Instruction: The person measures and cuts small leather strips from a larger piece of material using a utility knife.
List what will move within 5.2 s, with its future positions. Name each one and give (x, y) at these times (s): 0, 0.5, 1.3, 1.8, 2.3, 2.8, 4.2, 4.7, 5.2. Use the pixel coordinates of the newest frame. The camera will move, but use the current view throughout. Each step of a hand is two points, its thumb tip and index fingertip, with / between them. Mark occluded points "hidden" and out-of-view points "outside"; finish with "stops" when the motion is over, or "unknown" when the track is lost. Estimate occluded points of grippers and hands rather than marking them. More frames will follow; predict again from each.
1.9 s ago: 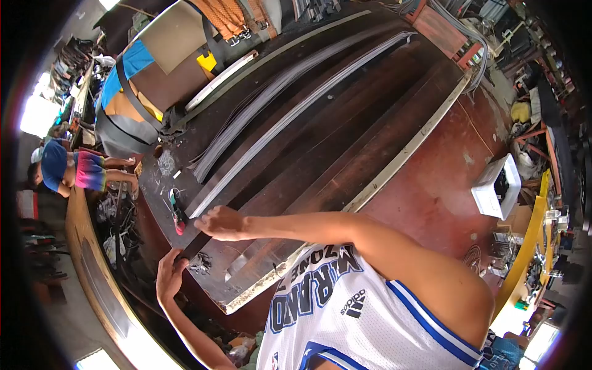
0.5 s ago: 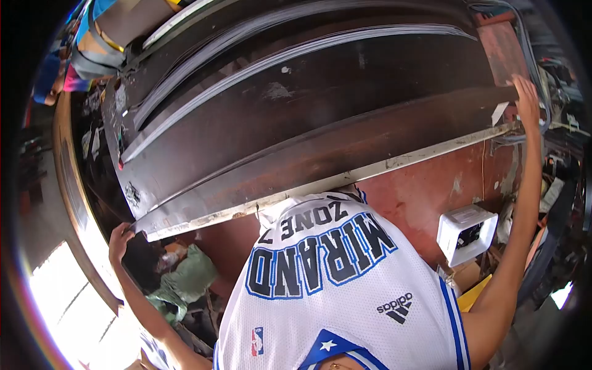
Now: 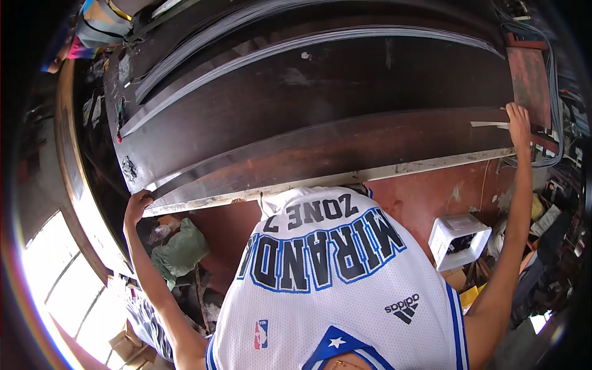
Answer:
stack of long dark leather strips: (324, 132) (326, 134) (366, 131) (341, 145) (289, 139) (218, 167) (223, 154) stops
left hand: (149, 201)/(150, 197) (149, 204)/(150, 200) (155, 199)/(156, 196) (155, 200)/(154, 195) (161, 194)/(157, 192) (146, 202)/(145, 195) (166, 164)/(167, 156) (163, 167)/(165, 159) (161, 168)/(162, 160)
right hand: (512, 120)/(508, 104) (510, 123)/(504, 107) (527, 134)/(525, 120) (514, 130)/(508, 99) (421, 125)/(417, 105) (207, 180)/(197, 166) (195, 161)/(189, 151) stops

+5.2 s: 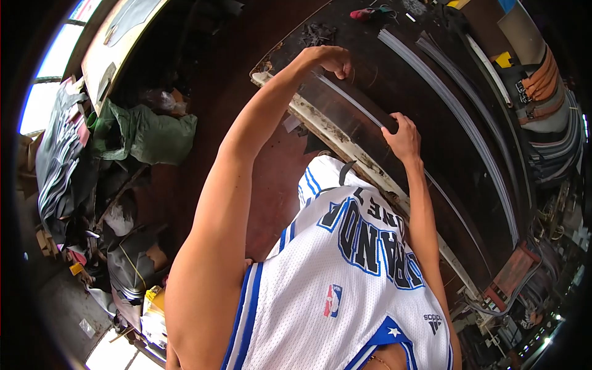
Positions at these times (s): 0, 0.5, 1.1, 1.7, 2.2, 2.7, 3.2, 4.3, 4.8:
stack of long dark leather strips: (418, 159) (420, 158) (431, 175) (401, 138) (394, 132) (389, 128) (393, 131) (421, 147) (425, 151)
green-bladed knife with black handle: (376, 10) (376, 10) (376, 10) (376, 10) (376, 10) (376, 10) (376, 10) (376, 10) outside
left hand: (340, 79)/(346, 76) (337, 81)/(351, 72) (325, 82)/(341, 75) (287, 41)/(290, 30) (254, 93)/(258, 88) (245, 129)/(248, 127) (266, 148)/(269, 145) (316, 33)/(319, 28) (387, 28)/(384, 15)
right hand: (384, 128)/(392, 116) (386, 128)/(393, 117) (399, 146)/(407, 134) (390, 139)/(400, 121) (349, 87)/(358, 82) (352, 85)/(360, 80) (353, 85)/(360, 80) (359, 95)/(365, 86) (345, 95)/(350, 86)

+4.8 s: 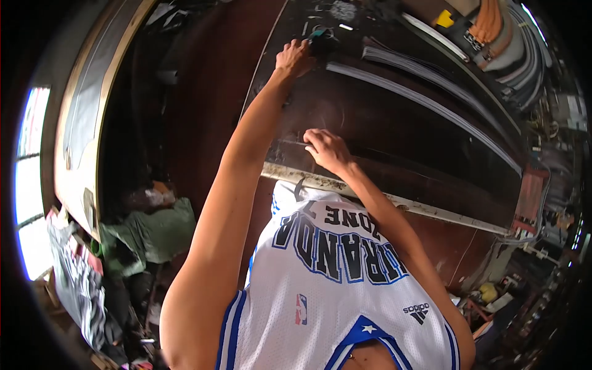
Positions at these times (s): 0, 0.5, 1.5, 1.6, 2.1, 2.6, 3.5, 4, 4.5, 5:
stack of long dark leather strips: (393, 166) (392, 165) (383, 162) (382, 160) (378, 158) (377, 159) (374, 163) (367, 162) (364, 166) (358, 169)
green-bladed knife with black handle: (315, 35) (284, 66) (285, 157) (286, 155) (289, 153) (289, 157) (285, 161) (281, 160) (279, 162) (276, 167)
left hand: (315, 57)/(306, 44) (277, 81)/(277, 86) (287, 190)/(285, 164) (286, 190)/(285, 164) (286, 196)/(286, 166) (286, 202)/(286, 172) (284, 205)/(281, 172) (277, 204)/(277, 170) (276, 201)/(275, 172) (275, 206)/(273, 176)
right hand: (307, 148)/(308, 140) (300, 156)/(306, 148) (300, 155)/(305, 154) (300, 156)/(305, 155) (299, 163)/(299, 156) (299, 162)/(299, 153) (297, 167)/(297, 162) (293, 172)/(291, 164) (291, 180)/(287, 169) (289, 181)/(284, 171)

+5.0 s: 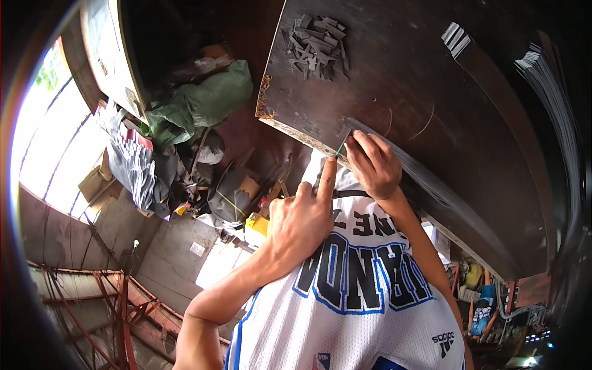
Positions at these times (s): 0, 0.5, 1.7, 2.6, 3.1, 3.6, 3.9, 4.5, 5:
stack of long dark leather strips: (437, 190) (433, 188) (452, 201) (445, 192) (445, 202) (449, 208) (451, 202) (445, 206) (442, 212)
green-bladed knife with black handle: (335, 156) (335, 152) (343, 153) (339, 149) (347, 142) (339, 155) (338, 153) (342, 144) (337, 153)
left hand: (319, 200)/(328, 159) (324, 204)/(329, 155) (333, 181)/(340, 154) (328, 188)/(335, 149) (337, 168)/(341, 148) (328, 183)/(336, 156) (329, 182)/(337, 154) (334, 171)/(338, 146) (329, 179)/(333, 153)
right hand: (353, 149)/(350, 139) (351, 150)/(348, 141) (367, 133)/(367, 128) (358, 141)/(358, 136) (366, 136)/(364, 129) stops

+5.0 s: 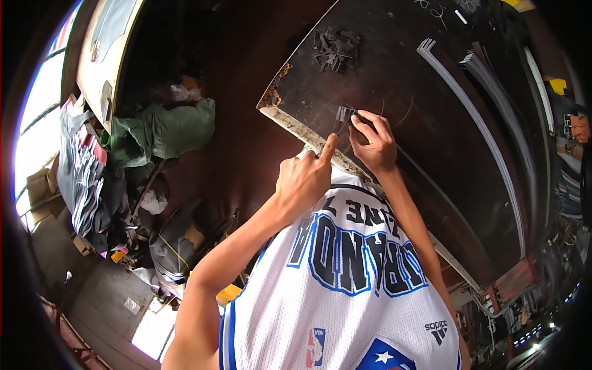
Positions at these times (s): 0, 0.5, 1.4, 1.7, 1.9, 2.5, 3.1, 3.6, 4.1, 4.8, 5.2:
stack of long dark leather strips: (428, 180) (427, 171) (431, 183) (428, 177) (428, 171) (423, 159) (427, 173) (429, 178) (423, 161) (428, 182) (427, 178)
green-bladed knife with black handle: (336, 134) (335, 134) (336, 129) (339, 128) (340, 125) (344, 121) (343, 124) (337, 131) (338, 128) (337, 127) (334, 133)
left hand: (324, 163)/(332, 134) (318, 167)/(330, 134) (324, 156)/(333, 131) (326, 154)/(336, 129) (328, 152)/(337, 126) (332, 158)/(344, 119) (333, 152)/(339, 126) (324, 159)/(335, 131) (326, 164)/(337, 128) (329, 155)/(335, 129) (322, 161)/(331, 134)

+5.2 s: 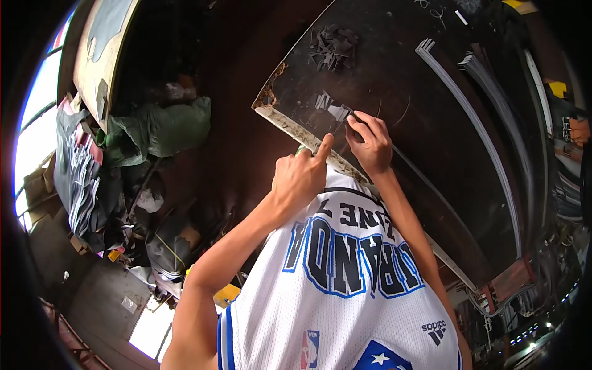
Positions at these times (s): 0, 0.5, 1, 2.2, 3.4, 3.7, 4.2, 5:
stack of long dark leather strips: (426, 180) (422, 168) (422, 182) (419, 184) (423, 174) (423, 179) (423, 175) (422, 173)
green-bladed knife with black handle: (331, 134) (337, 127) (335, 129) (329, 128) (337, 126) (341, 122) (338, 125) (334, 131)
left hand: (319, 162)/(328, 135) (322, 163)/(334, 128) (326, 158)/(332, 129) (320, 152)/(327, 130) (325, 155)/(333, 125) (331, 150)/(337, 122) (328, 154)/(336, 126) (324, 160)/(331, 132)

